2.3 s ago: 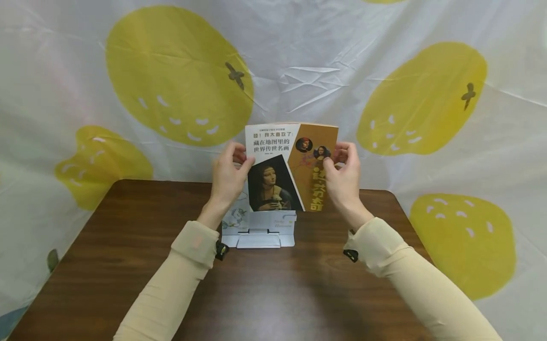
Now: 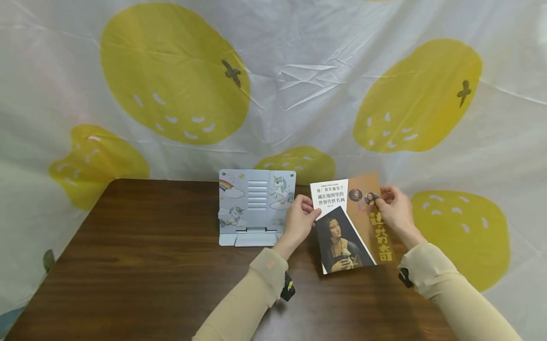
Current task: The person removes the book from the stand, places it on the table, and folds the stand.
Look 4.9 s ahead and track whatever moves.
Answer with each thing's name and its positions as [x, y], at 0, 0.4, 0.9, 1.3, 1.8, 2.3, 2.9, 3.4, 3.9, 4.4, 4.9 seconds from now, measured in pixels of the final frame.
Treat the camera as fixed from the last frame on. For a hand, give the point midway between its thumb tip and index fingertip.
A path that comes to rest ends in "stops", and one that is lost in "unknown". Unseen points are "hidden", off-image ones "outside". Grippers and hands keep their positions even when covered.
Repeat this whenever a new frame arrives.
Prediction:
art book with portrait cover: [351, 224] [351, 231] [350, 234] [349, 239] [347, 243] [345, 245] [345, 249] stops
left hand: [317, 205] [317, 211] [315, 213] [316, 216] [315, 219] [314, 221] [313, 226] [309, 229] [312, 229] [317, 233] [307, 233]
right hand: [376, 193] [375, 200] [370, 204] [369, 210] [367, 215] [365, 217] [365, 222] [363, 224] [358, 223] [358, 222] [346, 211]

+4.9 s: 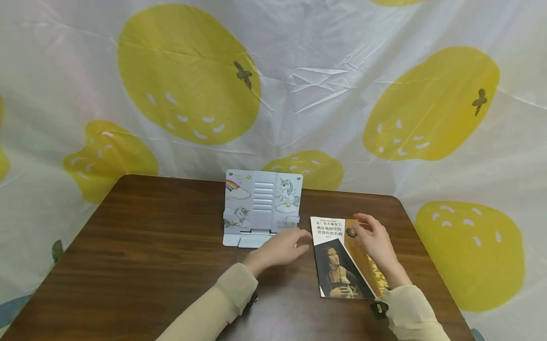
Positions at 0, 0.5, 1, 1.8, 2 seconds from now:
left hand: [311, 238] [284, 225] [259, 206] [248, 185] [244, 178]
right hand: [352, 217] [341, 209] [316, 197] [302, 185] [300, 181]

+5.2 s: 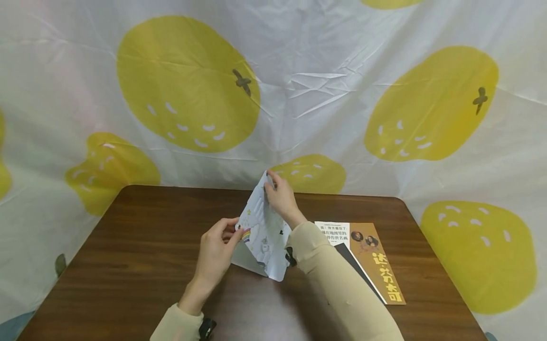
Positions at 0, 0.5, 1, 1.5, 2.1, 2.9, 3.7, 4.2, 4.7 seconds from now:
folding unicorn book stand: [264, 227] [266, 230] [270, 231] [270, 230] [270, 226] [271, 229] [283, 226] stops
left hand: [248, 222] [259, 227] [271, 227] [271, 227] [269, 231] [256, 226] [270, 219] [265, 230] [265, 231]
right hand: [270, 176] [265, 180] [264, 186] [262, 202] [263, 216] [274, 214] [304, 207] unknown

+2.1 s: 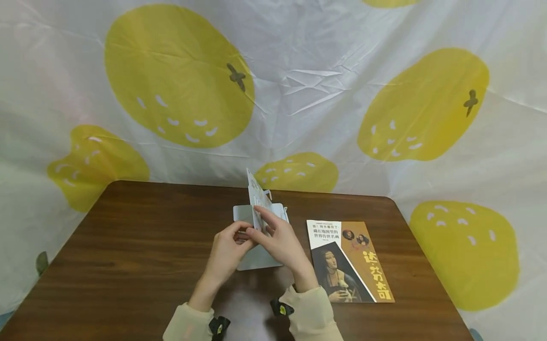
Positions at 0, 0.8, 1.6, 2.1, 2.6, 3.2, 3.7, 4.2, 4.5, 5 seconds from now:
folding unicorn book stand: [262, 224] [264, 228] [276, 225] [275, 225] [276, 225] [271, 228] [266, 226] [261, 222] stops
left hand: [262, 230] [249, 224] [262, 218] [257, 229] [257, 230] [258, 205] [250, 193] [244, 199] [243, 201] [237, 206]
right hand: [255, 215] [267, 213] [297, 206] unknown

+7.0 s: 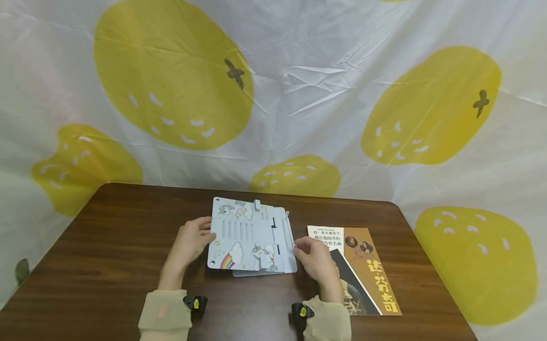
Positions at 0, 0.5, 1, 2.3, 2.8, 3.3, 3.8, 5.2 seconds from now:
left hand: [220, 223] [219, 228] [220, 232] [221, 236] stops
right hand: [296, 242] [296, 242] [296, 242] [297, 241] [297, 242] [294, 245] [292, 246] [285, 251]

